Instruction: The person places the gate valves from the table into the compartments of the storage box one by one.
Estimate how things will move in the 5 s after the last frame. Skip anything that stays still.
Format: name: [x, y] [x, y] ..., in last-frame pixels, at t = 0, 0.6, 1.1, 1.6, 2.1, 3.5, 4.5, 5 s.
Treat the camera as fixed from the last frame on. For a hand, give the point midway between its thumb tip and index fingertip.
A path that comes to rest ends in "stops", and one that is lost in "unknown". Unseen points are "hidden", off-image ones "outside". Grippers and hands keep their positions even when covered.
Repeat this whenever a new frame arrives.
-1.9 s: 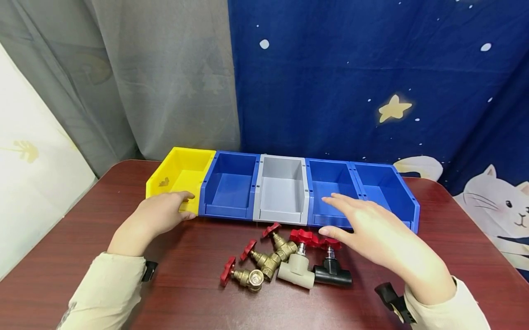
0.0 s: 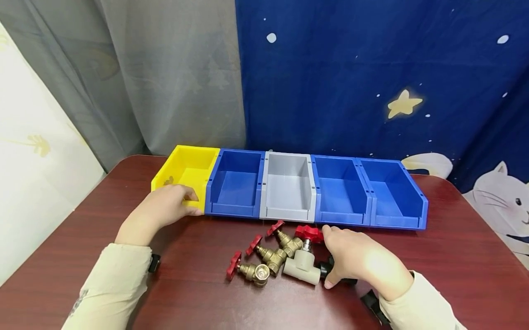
black gate valve with red handwheel: [331, 270] [328, 267] [341, 241] [345, 225] [354, 209] [390, 192] [395, 191] [388, 196]
right hand: [321, 263] [323, 265] [329, 241] [330, 222] [341, 206] [382, 188] [390, 186] [380, 191]

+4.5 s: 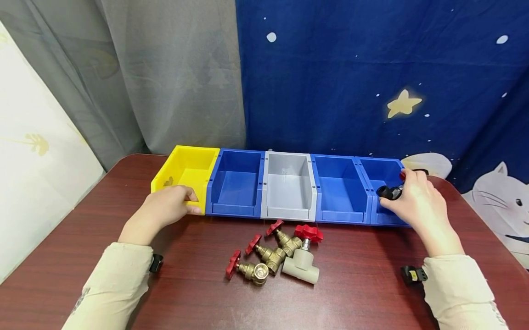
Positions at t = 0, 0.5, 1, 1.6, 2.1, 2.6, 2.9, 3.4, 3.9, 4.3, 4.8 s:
black gate valve with red handwheel: [395, 191] [388, 195] [387, 197] hidden hidden [384, 196] stops
right hand: [390, 185] [380, 191] [380, 189] [370, 179] [346, 192] [326, 204] [319, 214] [310, 231] [305, 241] [303, 244] [298, 249]

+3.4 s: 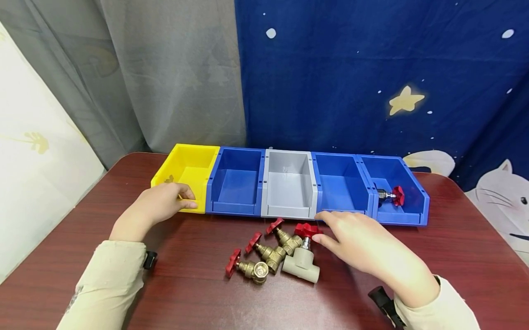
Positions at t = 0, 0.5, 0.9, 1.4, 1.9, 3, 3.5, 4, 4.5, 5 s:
beige gate valve with red handwheel: [303, 256] [303, 256] [303, 256] [303, 256] [301, 257] [312, 249] [322, 239] [329, 219] [333, 231] [333, 231]
right hand: [310, 229] [305, 240] [303, 242] [298, 248] [294, 250] [304, 242] [313, 230] [320, 209] [342, 185] [336, 194]

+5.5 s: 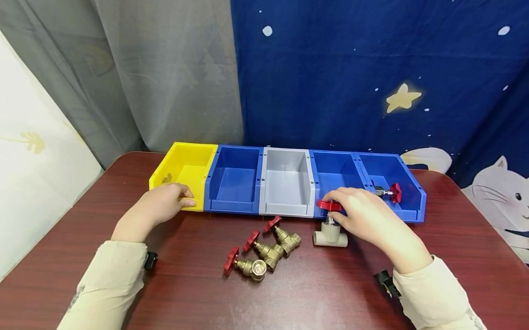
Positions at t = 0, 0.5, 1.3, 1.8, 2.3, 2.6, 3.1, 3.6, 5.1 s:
beige gate valve with red handwheel: [331, 228] [337, 223] [336, 192] [334, 194] [333, 193] [331, 189] stops
right hand: [323, 208] [332, 198] [330, 172] [327, 174] [325, 170] [316, 167] [292, 179] [271, 208] [273, 241]

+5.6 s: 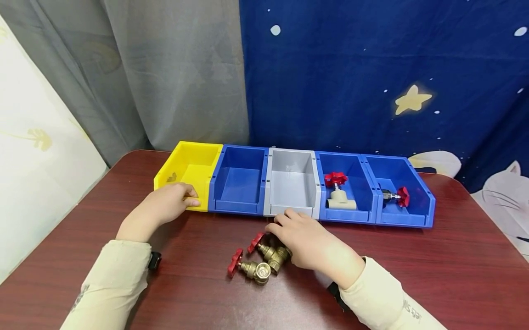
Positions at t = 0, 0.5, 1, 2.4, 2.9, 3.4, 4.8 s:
brass gate valve with red handwheel: hidden [283, 242] [286, 242] [299, 196] [302, 195] [297, 191] [287, 190]
right hand: [277, 242] [276, 247] [275, 241] [288, 191] [290, 190] [287, 187] [278, 190]

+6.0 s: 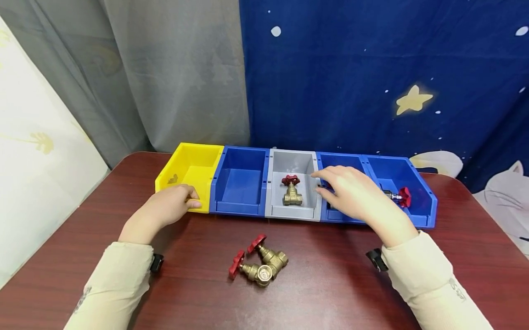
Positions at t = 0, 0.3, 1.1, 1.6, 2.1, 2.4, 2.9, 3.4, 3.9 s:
left hand: [194, 205] [194, 205] [194, 205] [194, 205] [193, 205] [194, 205] [193, 203] [193, 194] [218, 202]
right hand: [310, 184] [329, 185] [368, 190] [378, 192] [389, 206] [386, 217] stops

